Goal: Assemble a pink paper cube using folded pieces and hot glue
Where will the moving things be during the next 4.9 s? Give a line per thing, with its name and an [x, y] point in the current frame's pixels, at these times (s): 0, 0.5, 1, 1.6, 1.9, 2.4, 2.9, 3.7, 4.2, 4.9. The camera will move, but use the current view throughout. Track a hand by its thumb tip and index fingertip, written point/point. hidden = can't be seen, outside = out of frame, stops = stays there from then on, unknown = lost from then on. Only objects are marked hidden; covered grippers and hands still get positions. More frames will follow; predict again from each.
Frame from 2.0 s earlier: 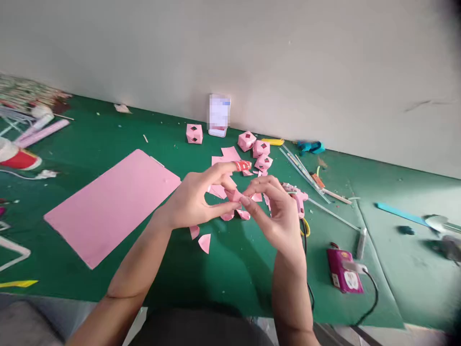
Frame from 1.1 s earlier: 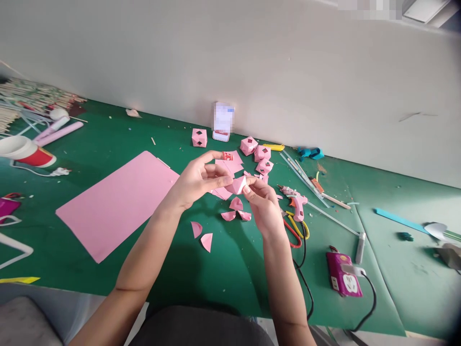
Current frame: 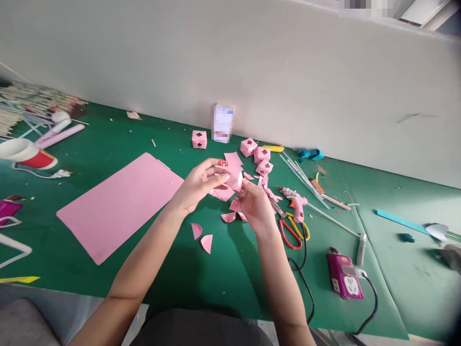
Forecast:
interlocked pink paper unit: [233, 179] [205, 197] [212, 190] [229, 185] [232, 191] [231, 195] [235, 197] [237, 193] stops
left hand: [232, 174]/[227, 165] [191, 196]/[188, 189] [212, 194]/[205, 179] [229, 185]/[223, 170] [233, 190]/[227, 172] [232, 191]/[229, 176] [225, 184]/[228, 174] [228, 187]/[223, 173] stops
right hand: [242, 178]/[239, 184] [208, 194]/[212, 199] [218, 188]/[220, 193] [238, 183]/[243, 176] [236, 188]/[236, 191] [234, 196]/[235, 201] [241, 199]/[238, 196] [235, 194]/[234, 196] [239, 192]/[235, 196] [241, 194]/[238, 198]

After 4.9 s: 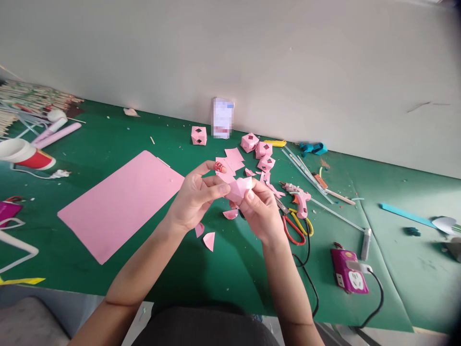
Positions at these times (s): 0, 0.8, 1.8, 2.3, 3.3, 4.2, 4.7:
interlocked pink paper unit: [239, 189] [229, 191] [228, 187] [232, 195] [213, 175] [232, 180] [232, 180]
left hand: [233, 186]/[223, 172] [236, 197]/[230, 171] [234, 199]/[228, 166] [233, 209]/[232, 171] [217, 176]/[204, 160] [228, 173]/[228, 179] [230, 175]/[230, 182]
right hand: [244, 191]/[241, 196] [236, 190]/[233, 196] [235, 194]/[235, 191] [238, 202]/[241, 204] [231, 192]/[226, 188] [227, 192]/[234, 193] [231, 192]/[231, 196]

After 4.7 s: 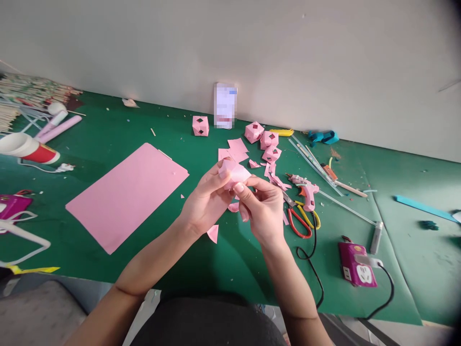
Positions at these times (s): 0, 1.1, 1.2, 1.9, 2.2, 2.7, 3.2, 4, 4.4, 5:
interlocked pink paper unit: [234, 172] [219, 173] [219, 176] [209, 190] stops
folded pink paper petal: [201, 222] [201, 222] [201, 222] [201, 222] [201, 222] [201, 222] [205, 210] [232, 201] [250, 180] [247, 173]
folded pink paper petal: [213, 233] [213, 233] [213, 233] [213, 233] [213, 233] [213, 233] [213, 233] [238, 203] [255, 181] [252, 177]
left hand: [233, 166]/[232, 174] [216, 163]/[214, 166] [214, 166]/[213, 162] [208, 189]/[204, 172] [214, 180]/[212, 167] [193, 221]/[211, 215] [206, 205]/[209, 195] [235, 203]/[234, 187] [253, 180]/[246, 160] [245, 182]/[244, 156]
right hand: [233, 185]/[234, 189] [241, 174]/[226, 181] [237, 179]/[229, 181] [246, 191]/[241, 187] [250, 189]/[245, 186] [260, 198]/[256, 197] [223, 234]/[218, 227] [236, 204]/[235, 205] [253, 178]/[263, 178] [245, 175]/[242, 174]

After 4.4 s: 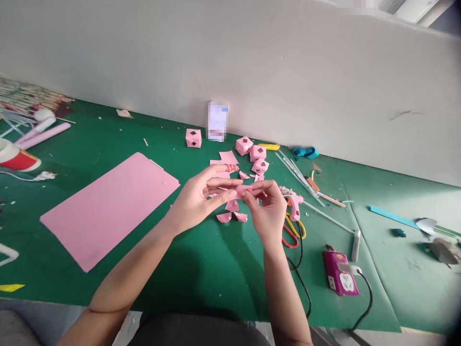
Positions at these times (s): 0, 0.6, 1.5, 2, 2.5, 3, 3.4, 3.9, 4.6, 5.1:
folded pink paper petal: [236, 191] [234, 185] [236, 186] [243, 182] [235, 183] [233, 193] [238, 194] [241, 195] [227, 182] [218, 176]
folded pink paper petal: [242, 192] [240, 187] [240, 184] [246, 181] [244, 185] [241, 194] [246, 194] [250, 196] [235, 183] [225, 177]
left hand: [239, 191]/[234, 172] [233, 193]/[232, 168] [230, 174]/[227, 165] [249, 204]/[233, 171] [240, 194]/[228, 170] [231, 198]/[238, 192] [233, 207]/[228, 182] [240, 213]/[233, 182] [227, 185]/[226, 173] [225, 175]/[215, 161]
right hand: [240, 189]/[250, 189] [234, 186]/[231, 185] [236, 181]/[242, 184] [243, 177]/[245, 184] [240, 182]/[246, 186] [241, 189]/[242, 186] [238, 188]/[242, 186] [238, 192]/[247, 189] [231, 187]/[236, 185] [230, 184]/[230, 177]

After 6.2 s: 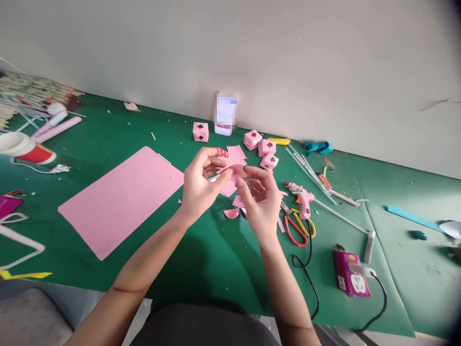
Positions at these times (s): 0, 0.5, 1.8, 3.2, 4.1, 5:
folded pink paper petal: [229, 171] [237, 195] [241, 184] [242, 182] [237, 172] [241, 178]
folded pink paper petal: [238, 172] [242, 196] [251, 186] [250, 179] [246, 175] [251, 181]
left hand: [235, 171]/[225, 158] [239, 205]/[217, 194] [249, 194]/[239, 164] [248, 193]/[238, 167] [239, 172]/[233, 159] [250, 191]/[242, 165]
right hand: [240, 181]/[246, 175] [251, 179]/[241, 204] [250, 194]/[253, 196] [249, 194]/[249, 188] [256, 180]/[248, 180] [255, 187]/[254, 185]

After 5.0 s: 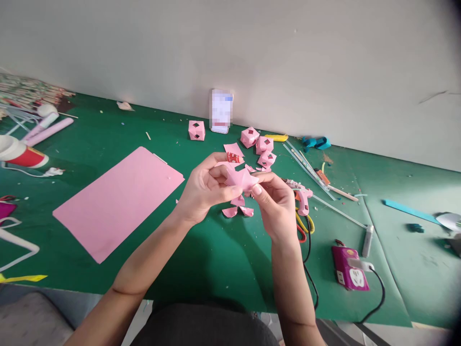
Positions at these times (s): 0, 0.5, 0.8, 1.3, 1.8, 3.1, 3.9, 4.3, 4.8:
folded pink paper petal: [236, 177] [227, 166] [231, 169] [232, 175] [234, 175] [240, 190] [239, 195] [239, 194] [239, 205]
folded pink paper petal: [247, 180] [237, 167] [242, 170] [241, 175] [245, 176] [249, 189] [245, 195] [245, 193] [245, 208]
left hand: [246, 190]/[237, 163] [233, 169]/[222, 152] [236, 173]/[229, 159] [239, 172]/[234, 162] [240, 180]/[234, 160] [248, 205]/[242, 164] [247, 210]/[246, 171] [243, 208]/[244, 164] [241, 218]/[253, 174]
right hand: [251, 186]/[250, 183] [245, 184]/[244, 176] [243, 183]/[241, 175] [241, 178]/[239, 185] [244, 185]/[244, 187] [251, 189]/[248, 197] [255, 185]/[252, 201] [249, 195]/[250, 187] [245, 207]/[247, 211]

